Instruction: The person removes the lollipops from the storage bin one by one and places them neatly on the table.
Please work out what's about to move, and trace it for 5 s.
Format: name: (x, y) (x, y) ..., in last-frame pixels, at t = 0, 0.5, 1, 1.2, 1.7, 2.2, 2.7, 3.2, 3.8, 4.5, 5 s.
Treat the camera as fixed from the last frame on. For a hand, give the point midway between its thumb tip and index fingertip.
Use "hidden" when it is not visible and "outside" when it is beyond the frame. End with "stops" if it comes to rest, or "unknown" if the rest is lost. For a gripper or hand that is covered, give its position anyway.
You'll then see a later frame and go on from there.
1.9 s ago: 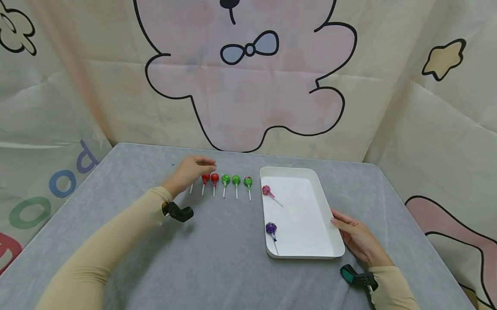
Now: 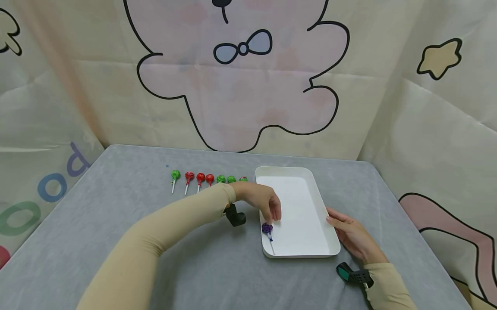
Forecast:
purple lollipop: (267, 231) (268, 231) (268, 231) (271, 230) (276, 221) (266, 208) (241, 197) (216, 188) (187, 181) (164, 176) (161, 175)
left hand: (278, 224) (275, 229) (274, 231) (276, 231) (281, 220) (269, 206) (244, 193) (216, 185) (188, 177) (165, 171) (165, 168)

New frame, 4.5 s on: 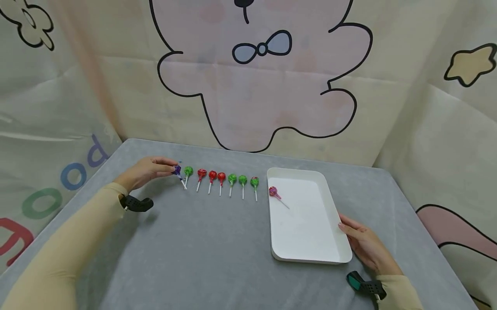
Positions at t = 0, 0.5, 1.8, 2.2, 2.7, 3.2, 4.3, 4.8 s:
left hand: (179, 167) (179, 164) (181, 162) (194, 151) (248, 170) (291, 194) (285, 189) (283, 192)

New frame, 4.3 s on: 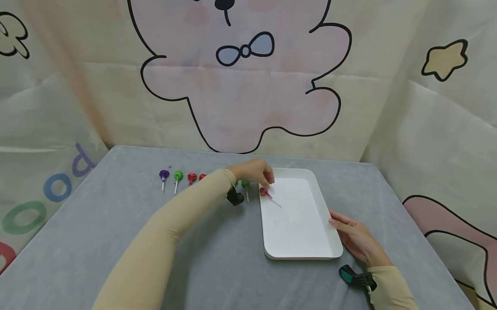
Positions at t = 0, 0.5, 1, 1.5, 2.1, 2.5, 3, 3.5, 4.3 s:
pink lollipop: (266, 193) (266, 194) (265, 195) (274, 188) (261, 186) (239, 189) (203, 189) (172, 184) (151, 171)
left hand: (275, 188) (272, 191) (268, 194) (278, 190) (264, 186) (239, 188) (203, 187) (172, 180) (154, 167)

